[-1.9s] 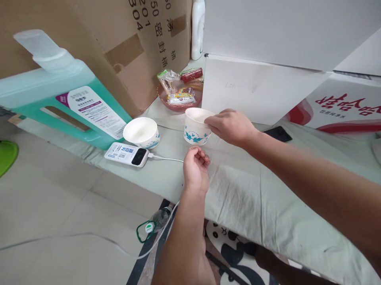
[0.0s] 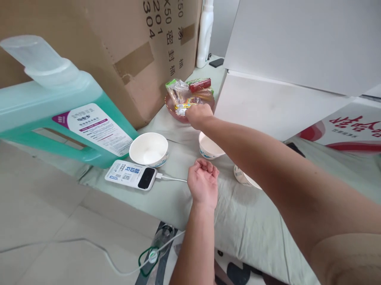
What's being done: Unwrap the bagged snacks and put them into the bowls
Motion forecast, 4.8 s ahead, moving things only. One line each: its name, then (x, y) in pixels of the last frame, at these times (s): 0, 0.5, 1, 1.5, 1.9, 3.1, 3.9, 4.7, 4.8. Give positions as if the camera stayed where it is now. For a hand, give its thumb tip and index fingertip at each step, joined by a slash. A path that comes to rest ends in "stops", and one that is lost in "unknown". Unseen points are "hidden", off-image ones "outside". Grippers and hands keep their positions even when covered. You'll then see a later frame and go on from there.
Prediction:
pink scalloped bowl: (189, 105) (182, 84) (312, 165) outside (360, 211) (362, 204) stops
red and yellow snack sticks: hidden (185, 78) (320, 169) outside (373, 200) outside outside outside (371, 255)
wrapped white, yellow and brown snack bundle: (186, 107) (182, 94) (340, 202) outside outside outside (338, 249) stops
wrapped snack bundle with green end: (177, 92) (157, 59) (295, 144) outside (339, 190) (365, 241) (276, 231) stops
clear plastic wrap sheet: hidden hidden hidden hidden hidden outside outside outside (374, 251)
left hand: (199, 162)/(203, 168) (190, 163)/(195, 168) (208, 181)/(214, 190) (344, 185)/(331, 193) unknown
right hand: (185, 120)/(184, 118) (196, 111)/(191, 114) outside/(369, 254) outside outside outside/(344, 244) (357, 226)/(352, 208) outside (332, 247)/(328, 210)

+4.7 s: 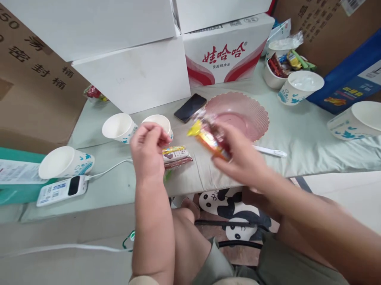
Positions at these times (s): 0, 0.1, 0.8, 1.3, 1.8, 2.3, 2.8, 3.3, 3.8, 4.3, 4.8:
red and yellow snack sticks: (208, 137) (188, 152) (188, 139) (194, 133) (184, 131) (238, 162) (247, 148) (247, 148) (241, 150) (237, 146) (231, 145)
white utility knife: (270, 151) (270, 151) (270, 151) (271, 153) (289, 159) (280, 137) (281, 144) (282, 138) (254, 152) (250, 159) (306, 137)
clear plastic wrap sheet: (208, 133) (188, 149) (189, 136) (194, 130) (182, 126) (239, 158) (252, 149) (250, 145) (244, 146) (240, 142) (233, 139)
left hand: (166, 128)/(165, 134) (150, 129)/(148, 137) (213, 157)/(214, 145) (190, 141)/(194, 138) (163, 132)/(159, 133) (219, 138)/(222, 134) (241, 146)/(244, 136) (238, 151)/(244, 145) (234, 151)/(236, 148) (227, 147)/(229, 148) (219, 143)/(205, 121)
right hand: (216, 152)/(211, 121) (198, 160)/(193, 137) (274, 164)/(272, 155) (278, 160)/(271, 153) (291, 164)/(289, 166) (249, 158)/(260, 153) (247, 158)/(261, 159) (274, 151)/(262, 158) (254, 163)/(248, 151) (253, 170)/(243, 157) (296, 156)/(300, 139)

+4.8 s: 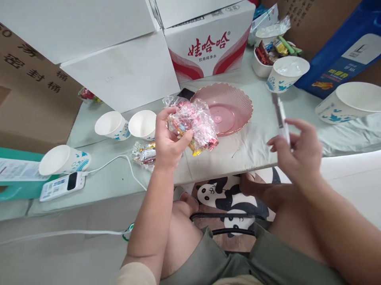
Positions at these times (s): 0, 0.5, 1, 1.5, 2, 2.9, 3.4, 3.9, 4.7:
red and yellow snack sticks: (194, 129) (218, 140) (212, 140) (214, 154) (217, 160) (219, 151) (220, 151) (216, 152) (218, 161)
clear plastic wrap sheet: (195, 123) (225, 136) (218, 136) (217, 148) (219, 155) (221, 165) (214, 173) (219, 181) (216, 175)
left hand: (194, 131)/(178, 111) (226, 145)/(211, 112) (214, 141)/(208, 116) (199, 156)/(192, 147) (201, 157)/(201, 158) (199, 150)/(202, 147) (206, 153)/(204, 157) (195, 174)/(202, 147) (193, 174)/(199, 145)
right hand: (274, 140)/(277, 124) (253, 142)/(255, 123) (230, 152)/(229, 152) (250, 153)/(238, 158) (232, 154)/(227, 142) (238, 173)/(234, 179) (226, 169)/(218, 173) (214, 166)/(200, 157) (226, 165)/(221, 157)

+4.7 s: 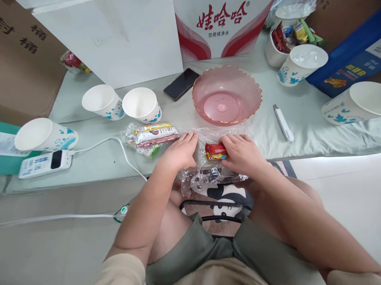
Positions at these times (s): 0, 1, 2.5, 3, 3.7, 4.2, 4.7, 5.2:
red and yellow snack sticks: (217, 151) (227, 105) stops
clear plastic wrap sheet: (213, 165) (222, 153) (229, 143) (232, 143) (227, 144) (215, 165) (239, 136) (235, 140)
left hand: (190, 162)/(199, 133) (196, 160)/(201, 141) (206, 129)/(200, 128) (187, 122)/(184, 122) (195, 136)/(196, 117) (204, 152)/(211, 114) (236, 137)/(227, 136) (229, 138)/(224, 134)
right hand: (225, 156)/(221, 147) (243, 126)/(239, 121) (261, 135)/(266, 129) (287, 128)/(286, 129) (279, 133)/(275, 143) (221, 167)/(218, 164) (244, 132)/(245, 133) (246, 141)/(240, 136)

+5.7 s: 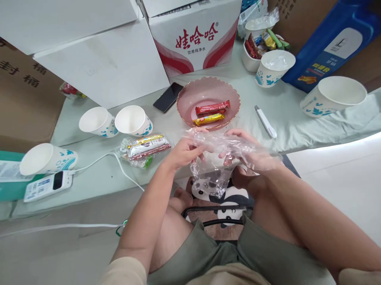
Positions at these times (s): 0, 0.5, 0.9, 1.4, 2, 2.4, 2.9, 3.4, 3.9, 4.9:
clear plastic wrap sheet: (219, 158) (226, 163) (216, 163) (216, 155) (219, 148) (224, 153) (220, 141) (217, 137) (214, 166) (216, 155)
right hand: (227, 149)/(222, 137) (228, 149)/(227, 151) (228, 151)/(219, 155) (238, 150)/(232, 145) (229, 146)/(227, 137) (234, 137)/(234, 133) (233, 138)/(238, 120) (230, 146)/(226, 142) (221, 157)/(220, 155) (214, 155)/(217, 146)

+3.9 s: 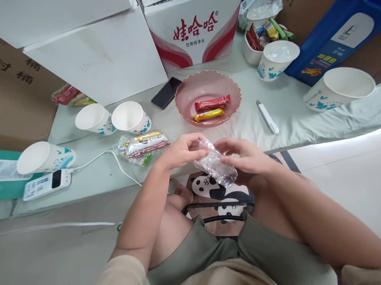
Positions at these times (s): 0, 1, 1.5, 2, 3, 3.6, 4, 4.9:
wrapped white, yellow and brown snack bundle: (146, 144) (146, 144) (146, 144) (146, 144) (176, 138) (205, 150) (217, 149) (220, 151)
white utility knife: (267, 117) (267, 117) (267, 117) (267, 117) (267, 117) (267, 117) (266, 116) (229, 152)
clear plastic wrap sheet: (214, 162) (216, 152) (124, 110) hidden hidden hidden hidden hidden
left hand: (212, 151)/(208, 144) (209, 152)/(211, 149) (90, 125)/(85, 131) (63, 137)/(59, 145) (136, 128)/(138, 121) (206, 161)/(207, 142) (215, 155)/(217, 147) (219, 155)/(212, 150)
right hand: (221, 153)/(220, 151) (214, 152)/(217, 142) (127, 113)/(125, 115) unknown

